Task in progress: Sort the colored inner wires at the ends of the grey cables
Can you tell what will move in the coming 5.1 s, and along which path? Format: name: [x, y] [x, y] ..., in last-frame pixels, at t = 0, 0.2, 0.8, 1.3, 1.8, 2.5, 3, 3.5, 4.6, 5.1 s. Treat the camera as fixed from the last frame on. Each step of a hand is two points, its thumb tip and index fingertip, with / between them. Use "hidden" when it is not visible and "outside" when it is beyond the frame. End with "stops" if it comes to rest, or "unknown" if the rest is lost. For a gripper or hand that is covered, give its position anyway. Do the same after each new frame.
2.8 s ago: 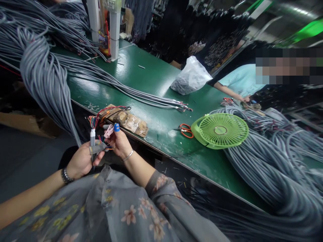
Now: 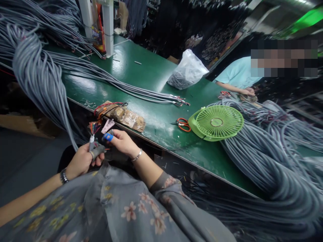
grey cable ends with colored wires: [91, 145] [87, 143] [85, 143] [89, 144] [89, 144] [88, 143] [85, 139] [89, 134] [84, 140] [86, 138]
left hand: [107, 150]/[101, 154] [106, 146]/[99, 149] [105, 148]/[99, 151] [105, 148]/[98, 154] [104, 149]/[97, 156] [103, 148]/[97, 152] [105, 145]/[96, 150] [107, 140]/[101, 144] [105, 144]/[96, 146] [103, 141]/[97, 143]
right hand: [97, 137]/[107, 141] [98, 141]/[107, 142] [91, 141]/[105, 142] [92, 142]/[103, 143] [92, 141]/[104, 142] [92, 141]/[104, 143] [107, 121]/[107, 133] [105, 117]/[103, 129] [105, 119]/[106, 129] [106, 117]/[104, 126]

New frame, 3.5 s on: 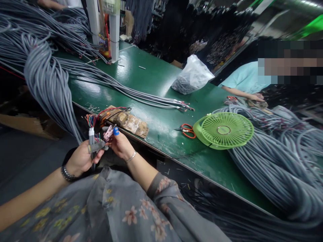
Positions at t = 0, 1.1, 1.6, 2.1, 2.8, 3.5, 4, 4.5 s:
grey cable ends with colored wires: [92, 138] [86, 144] [89, 142] [91, 148] [86, 143] [92, 142] [88, 143] [92, 140]
left hand: [110, 145]/[104, 148] [107, 149]/[98, 151] [105, 145]/[100, 147] [109, 152]/[100, 156] [106, 147]/[100, 149] [109, 147]/[102, 149] [107, 149]/[98, 152] [110, 144]/[102, 148]
right hand: [109, 121]/[106, 132] [108, 123]/[109, 133] [110, 120]/[107, 130] [97, 145]/[105, 146] [111, 123]/[109, 136] [111, 117]/[107, 131] [106, 121]/[108, 133] [108, 120]/[106, 130]

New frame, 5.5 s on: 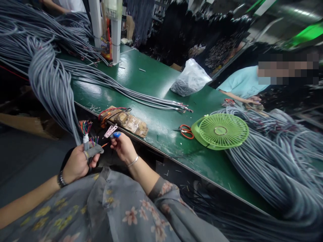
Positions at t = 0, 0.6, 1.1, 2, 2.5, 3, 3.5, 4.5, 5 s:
grey cable ends with colored wires: [86, 145] [91, 139] [90, 147] [88, 142] [92, 140] [92, 141] [98, 138] [91, 145] [96, 149]
left hand: [105, 148]/[97, 152] [109, 142]/[101, 146] [106, 151]/[100, 154] [108, 146]/[99, 150] [110, 144]/[103, 148] [107, 148]/[102, 151] [112, 146]/[107, 149] [108, 149]/[100, 152] [108, 156]/[100, 159]
right hand: [107, 128]/[112, 138] [112, 118]/[106, 130] [94, 145]/[102, 145] [112, 119]/[109, 134] [113, 118]/[109, 131] [110, 119]/[107, 132] [112, 117]/[108, 129] [108, 143]/[109, 146] [98, 151]/[106, 150]

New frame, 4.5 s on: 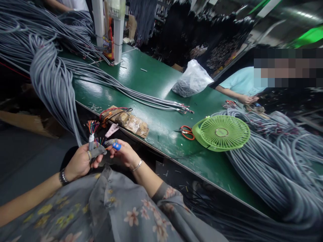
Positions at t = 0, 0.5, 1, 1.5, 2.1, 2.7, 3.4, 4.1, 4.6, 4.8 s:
grey cable ends with colored wires: [91, 145] [96, 149] [88, 145] [84, 140] [92, 138] [81, 138] [90, 140] [85, 140] [89, 144] [89, 144]
left hand: [108, 149]/[100, 152] [109, 155]/[101, 159] [104, 150]/[100, 151] [101, 144]/[98, 145] [107, 140]/[102, 143] [101, 138]/[94, 142] [101, 142]/[99, 145] [104, 145]/[97, 149] [109, 148]/[100, 152] [107, 149]/[100, 153]
right hand: [109, 143]/[109, 146] [99, 151]/[106, 149] [97, 146]/[107, 147] [110, 131]/[111, 141] [114, 117]/[108, 127] [109, 120]/[109, 131] [113, 118]/[107, 128] [108, 121]/[107, 132] [98, 142]/[107, 143] [98, 142]/[107, 143]

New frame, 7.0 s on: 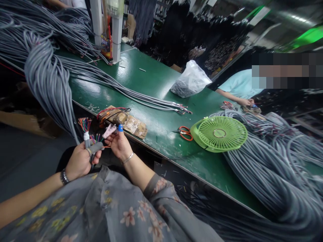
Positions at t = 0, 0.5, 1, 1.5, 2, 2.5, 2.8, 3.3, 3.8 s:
grey cable ends with colored wires: [87, 143] [80, 147] [80, 147] [87, 151] [90, 161] [93, 151] [89, 151] [90, 153] [81, 151]
left hand: [107, 146]/[97, 148] [100, 150]/[92, 151] [97, 147]/[98, 150] [101, 151]/[104, 159] unknown
right hand: [115, 119]/[110, 130] [110, 150]/[110, 153] [134, 164]/[130, 159] [139, 164]/[137, 164] [83, 168]/[94, 159] [100, 154]/[103, 154] [97, 154]/[106, 150] [94, 153]/[105, 150] [98, 147]/[106, 149]

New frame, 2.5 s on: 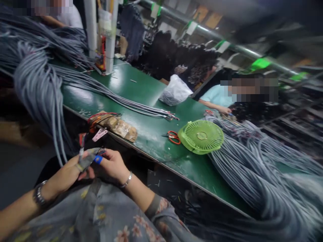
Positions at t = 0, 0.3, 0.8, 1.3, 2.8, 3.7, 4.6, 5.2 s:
grey cable ends with colored wires: [81, 155] [78, 156] [79, 157] [68, 156] [76, 159] [74, 159] [77, 156] [75, 153]
right hand: [89, 158]/[93, 159] [86, 159]/[96, 155] [83, 156]/[95, 156] [88, 151]/[96, 155] [81, 157]/[91, 156] [79, 157]/[90, 156] [104, 141]/[108, 146] [82, 148]/[94, 153]

